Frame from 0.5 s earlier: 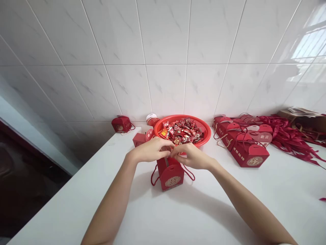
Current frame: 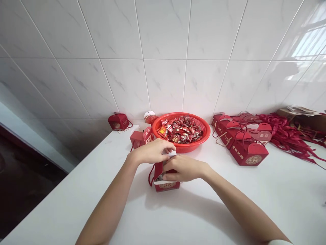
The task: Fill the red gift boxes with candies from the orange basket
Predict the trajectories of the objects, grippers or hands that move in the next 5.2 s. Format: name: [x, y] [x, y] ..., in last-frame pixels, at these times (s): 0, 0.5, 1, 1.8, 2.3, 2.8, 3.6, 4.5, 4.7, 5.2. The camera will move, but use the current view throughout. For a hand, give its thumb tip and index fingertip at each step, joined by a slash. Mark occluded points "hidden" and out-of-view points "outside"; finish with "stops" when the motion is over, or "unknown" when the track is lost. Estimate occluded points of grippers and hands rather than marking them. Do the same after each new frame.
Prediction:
dark red gift box with round gold emblem: [167, 176] [174, 174] [179, 170] [183, 168] stops
left hand: [172, 157]/[177, 156] [159, 165]/[171, 153] [168, 165]/[178, 154] [184, 145]/[186, 142] [183, 137]/[184, 135] unknown
right hand: [166, 178]/[168, 183] [179, 184]/[183, 164] [188, 179]/[188, 161] [193, 137]/[190, 136] [186, 135]/[186, 135] [186, 133]/[186, 130] [189, 137]/[185, 134] [181, 143]/[181, 135] [180, 142]/[181, 135] [190, 124]/[191, 128]

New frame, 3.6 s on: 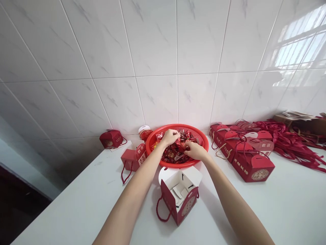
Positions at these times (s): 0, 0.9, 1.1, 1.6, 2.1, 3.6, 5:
handful of red wrapped candies: hidden hidden hidden [189, 140] [187, 137] [194, 130] [187, 131]
left hand: [178, 137]/[178, 140] [174, 131]/[178, 130] [173, 132]/[177, 131] [173, 131]/[176, 130] [182, 133]/[183, 131] [184, 149]/[188, 149] [181, 130]/[183, 128]
right hand: [186, 152]/[182, 149] [178, 159]/[178, 150] [176, 158]/[179, 150] [186, 138]/[187, 143] [182, 139]/[187, 135] [193, 128]/[195, 133] [189, 130]/[192, 137]

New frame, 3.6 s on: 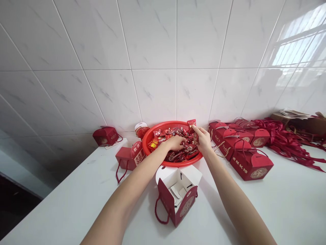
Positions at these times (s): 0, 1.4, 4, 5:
dark red gift box with round gold emblem: [178, 197] [178, 197] [179, 215] [183, 207]
handful of red wrapped candies: [193, 127] [186, 129] hidden hidden
left hand: [182, 147]/[186, 146] [179, 128]/[182, 125] [172, 196]/[169, 187] [183, 205]/[179, 189]
right hand: [192, 125]/[194, 131] [188, 127]/[191, 134] [191, 222]/[192, 201] [189, 191]/[180, 172]

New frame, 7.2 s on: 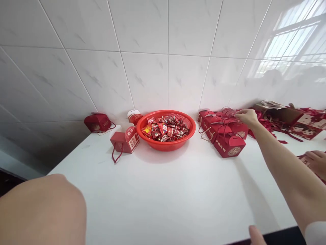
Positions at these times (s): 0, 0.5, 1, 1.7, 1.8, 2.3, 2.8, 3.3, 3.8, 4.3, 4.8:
light red gift box with double happiness label: [125, 141] [125, 141] [125, 141] [124, 149] [128, 158] [163, 163] [160, 167] [160, 168] [165, 173] [163, 171] [163, 171]
right hand: [235, 116]/[236, 115] [223, 112]/[227, 109] [175, 139]/[173, 141] [160, 149]/[159, 145] [159, 146]/[158, 143] [170, 154]/[168, 159] [176, 166]/[175, 161] [173, 176]/[171, 163] [177, 178]/[173, 166] [175, 142]/[175, 145] [173, 135]/[172, 128]

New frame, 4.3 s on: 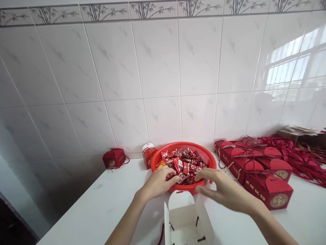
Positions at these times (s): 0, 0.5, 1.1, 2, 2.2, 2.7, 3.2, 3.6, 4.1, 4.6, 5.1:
left hand: [180, 177]/[177, 182] [184, 190]/[185, 173] [184, 190]/[187, 176] [186, 187]/[185, 176] [185, 187]/[185, 176] [184, 183]/[184, 178] [181, 189]/[186, 180] [180, 187]/[186, 181] [184, 186]/[186, 182] [183, 167]/[181, 170] [176, 158]/[178, 157]
right hand: [198, 187]/[198, 189] [192, 172]/[190, 162] [187, 162]/[184, 159] [183, 151]/[187, 155] [186, 146]/[190, 150] [190, 150]/[194, 153] [183, 159]/[191, 160] [183, 147]/[190, 152] [195, 143]/[195, 155] [200, 143]/[199, 156] [200, 145]/[197, 157]

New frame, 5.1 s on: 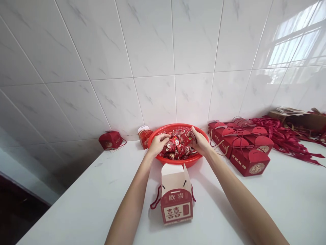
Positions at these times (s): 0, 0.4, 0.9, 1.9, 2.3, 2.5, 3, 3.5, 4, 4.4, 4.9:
light red gift box with double happiness label: [176, 197] [176, 197] [176, 197] [176, 198] [177, 198] [178, 199] [182, 202] [183, 207] [183, 205] [182, 206] [181, 207]
handful of red wrapped candies: [193, 139] [194, 139] [193, 137] [189, 138] [175, 161] [174, 166] [180, 202] hidden hidden hidden hidden
left hand: [169, 138]/[172, 137] [171, 152]/[174, 148] [177, 155]/[181, 148] [171, 166]/[168, 170] [159, 177]/[165, 175] [162, 175]/[163, 177] [171, 179]/[174, 178] [183, 216]/[186, 194] [181, 198]/[179, 177] [178, 200]/[177, 193] [177, 207]/[177, 191]
right hand: [191, 125]/[189, 136] [193, 123]/[191, 137] [193, 122]/[190, 135] [192, 123]/[190, 135] [162, 168]/[182, 168] [162, 170]/[179, 172] [196, 187]/[196, 179] [186, 191]/[188, 174] [197, 196]/[202, 185] [203, 209]/[201, 204] [208, 205]/[199, 196]

